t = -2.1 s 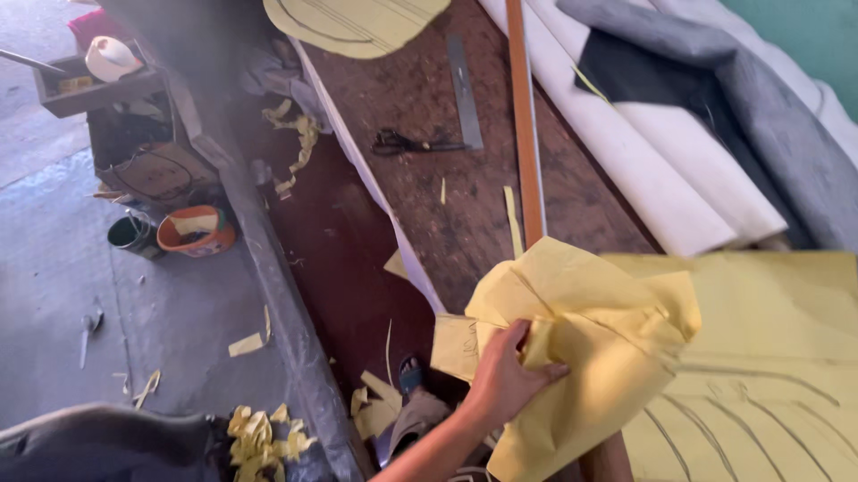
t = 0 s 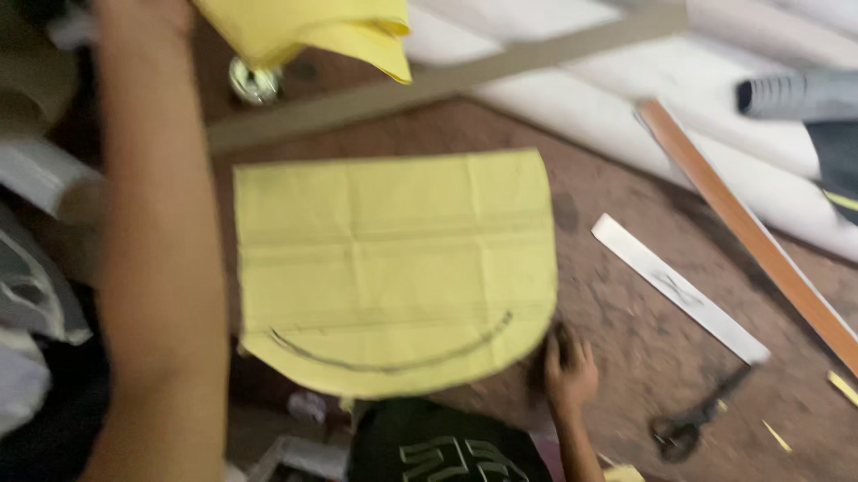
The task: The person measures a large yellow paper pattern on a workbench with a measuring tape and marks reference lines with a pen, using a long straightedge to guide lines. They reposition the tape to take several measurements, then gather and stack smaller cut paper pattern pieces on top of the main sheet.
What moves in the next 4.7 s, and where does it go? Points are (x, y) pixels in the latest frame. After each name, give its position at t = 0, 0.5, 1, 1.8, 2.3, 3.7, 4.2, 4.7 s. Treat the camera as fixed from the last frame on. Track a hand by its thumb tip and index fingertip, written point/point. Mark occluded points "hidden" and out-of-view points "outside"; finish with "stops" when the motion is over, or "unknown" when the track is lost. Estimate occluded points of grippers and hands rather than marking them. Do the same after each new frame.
bunch of yellow paper pattern pieces: hidden outside hidden hidden hidden (243, 70) stops
large yellow paper pattern with curved edge: (395, 268) (395, 268) (395, 268) (386, 251) (391, 256) (418, 260) (440, 265) (440, 265)
chrome tape measure with yellow blade: (255, 80) (255, 80) (255, 80) (255, 80) (255, 80) (255, 80) (259, 87) (269, 268)
dark pen: (563, 348) (570, 362) (564, 370) (718, 334) (836, 308) (492, 325) (428, 333) (476, 332)
right hand: (552, 341)/(564, 325) (568, 352)/(580, 335) (562, 355)/(575, 344) (706, 325)/(721, 311) (755, 295)/(826, 270) (478, 316)/(491, 291) (389, 344)/(410, 306) (441, 347)/(453, 310)

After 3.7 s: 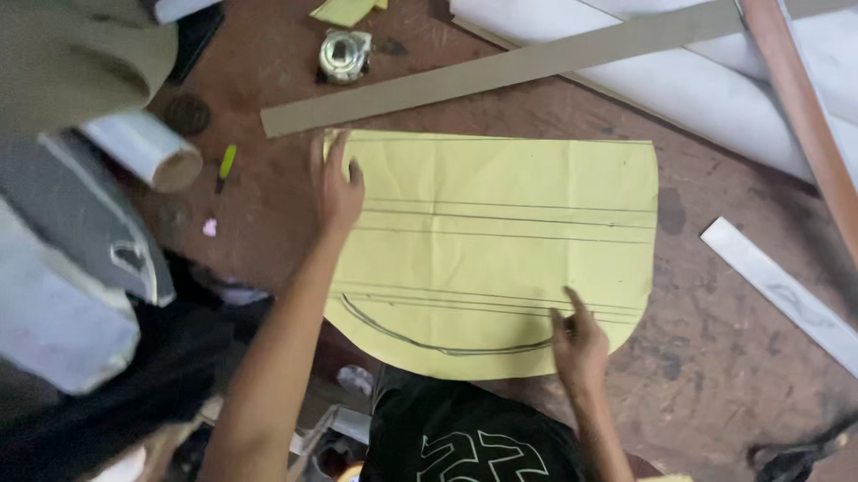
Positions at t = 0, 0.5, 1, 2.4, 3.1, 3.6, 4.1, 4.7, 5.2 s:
large yellow paper pattern with curved edge: (493, 248) (518, 255) stops
chrome tape measure with yellow blade: (345, 55) (339, 53) (345, 246) (501, 308) (500, 312) (455, 320) (453, 306) (466, 291) (492, 292)
dark pen: (568, 325) (498, 327) (552, 332) hidden hidden hidden hidden hidden hidden
left hand: (354, 161)/(345, 125) (346, 67)/(328, 68) (342, 248)/(373, 231) (502, 319)/(512, 290) (502, 321)/(508, 290) (457, 330)/(468, 297) (456, 318)/(465, 285) (474, 299)/(484, 268) (497, 300)/(503, 268)
right hand: (553, 314)/(570, 288) (455, 334)/(480, 297) (510, 343)/(527, 305) (676, 311)/(690, 297) (670, 314)/(682, 296) stops

